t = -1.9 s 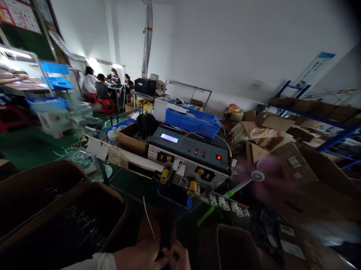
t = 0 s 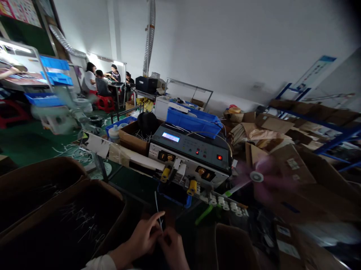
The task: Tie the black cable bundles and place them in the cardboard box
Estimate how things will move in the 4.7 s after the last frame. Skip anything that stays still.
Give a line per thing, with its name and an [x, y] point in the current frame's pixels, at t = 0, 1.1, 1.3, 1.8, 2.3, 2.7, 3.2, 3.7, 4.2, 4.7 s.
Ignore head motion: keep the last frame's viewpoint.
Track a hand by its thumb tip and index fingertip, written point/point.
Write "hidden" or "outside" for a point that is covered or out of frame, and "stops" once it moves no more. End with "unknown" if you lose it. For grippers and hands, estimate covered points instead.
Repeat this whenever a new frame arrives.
black cable bundle: [162, 229] [167, 226] [167, 227] [169, 224] [165, 224] [168, 221] [172, 236] [165, 234] [157, 233] [144, 229]
white twist tie: [159, 212] [175, 218] [185, 237] [180, 234] [170, 228] [173, 233] [176, 231] [168, 232] [161, 227] [144, 222]
left hand: [160, 232]/[165, 212] [166, 234]/[164, 239] [167, 232]/[163, 237] [159, 227]/[160, 229] [152, 220]/[151, 225] [166, 229]/[165, 228] [169, 227]/[169, 230] [166, 219]/[167, 222] [158, 218]/[161, 219] [144, 214]/[146, 217]
right hand: [160, 237]/[161, 242] [170, 235]/[167, 234] [168, 234]/[168, 241] [170, 232]/[171, 239] [169, 225]/[171, 229] [168, 228]/[167, 232] [174, 228]/[171, 229] [171, 219]/[167, 219] [163, 218]/[160, 219] [154, 213]/[149, 221]

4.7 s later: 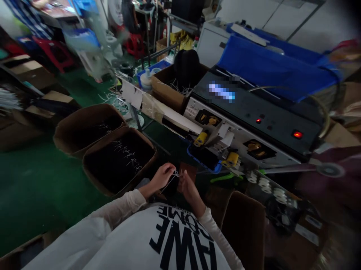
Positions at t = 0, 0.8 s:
black cable bundle: [174, 181] [141, 145]
white twist tie: [174, 175] [137, 163]
left hand: [175, 170]/[176, 172] [137, 177]/[136, 174]
right hand: [184, 171]/[178, 175] [127, 145]/[130, 141]

